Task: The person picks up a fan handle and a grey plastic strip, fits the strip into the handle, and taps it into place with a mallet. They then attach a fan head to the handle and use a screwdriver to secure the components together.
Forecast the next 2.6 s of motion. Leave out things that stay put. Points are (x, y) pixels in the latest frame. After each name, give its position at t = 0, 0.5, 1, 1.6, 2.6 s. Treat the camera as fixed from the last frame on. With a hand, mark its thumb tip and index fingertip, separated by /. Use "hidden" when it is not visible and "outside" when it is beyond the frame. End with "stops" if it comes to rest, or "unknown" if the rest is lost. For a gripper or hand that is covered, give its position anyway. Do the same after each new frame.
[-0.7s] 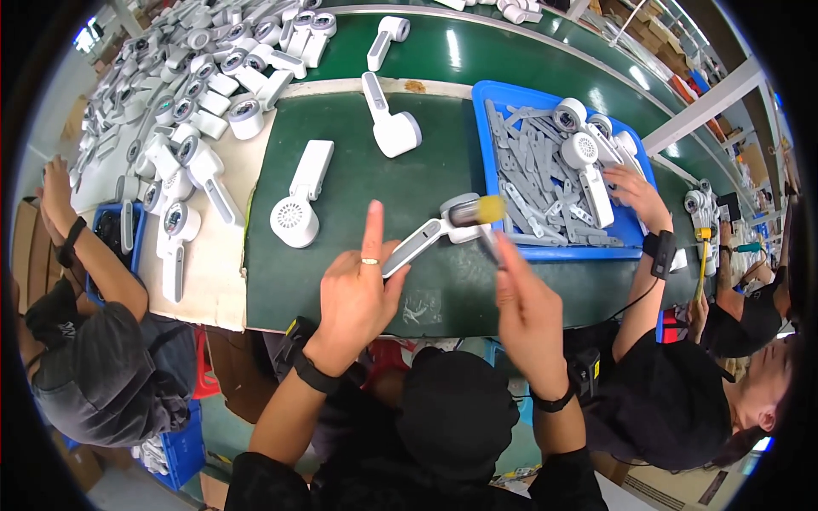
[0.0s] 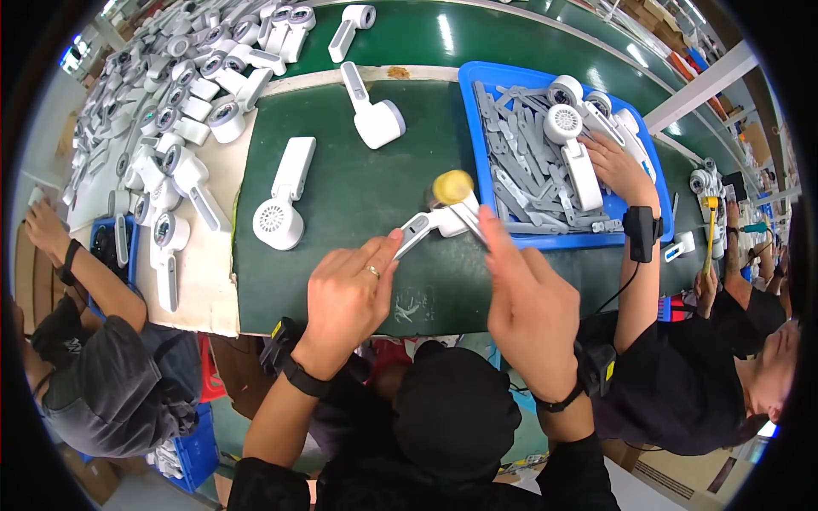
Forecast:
mallet with yellow tip: (464, 207) (534, 213) (498, 234) (447, 219) (436, 216)
white handheld fan: (432, 222) (436, 233) (436, 243) (428, 224) (427, 223)
left hand: (389, 267)/(400, 233) (394, 275)/(403, 247) (391, 283)/(404, 263) (402, 274)/(403, 249) (406, 270)/(410, 246)
right hand: (500, 271)/(482, 220) (529, 267)/(535, 222) (507, 279)/(509, 240) (489, 265)/(469, 221) (487, 269)/(457, 225)

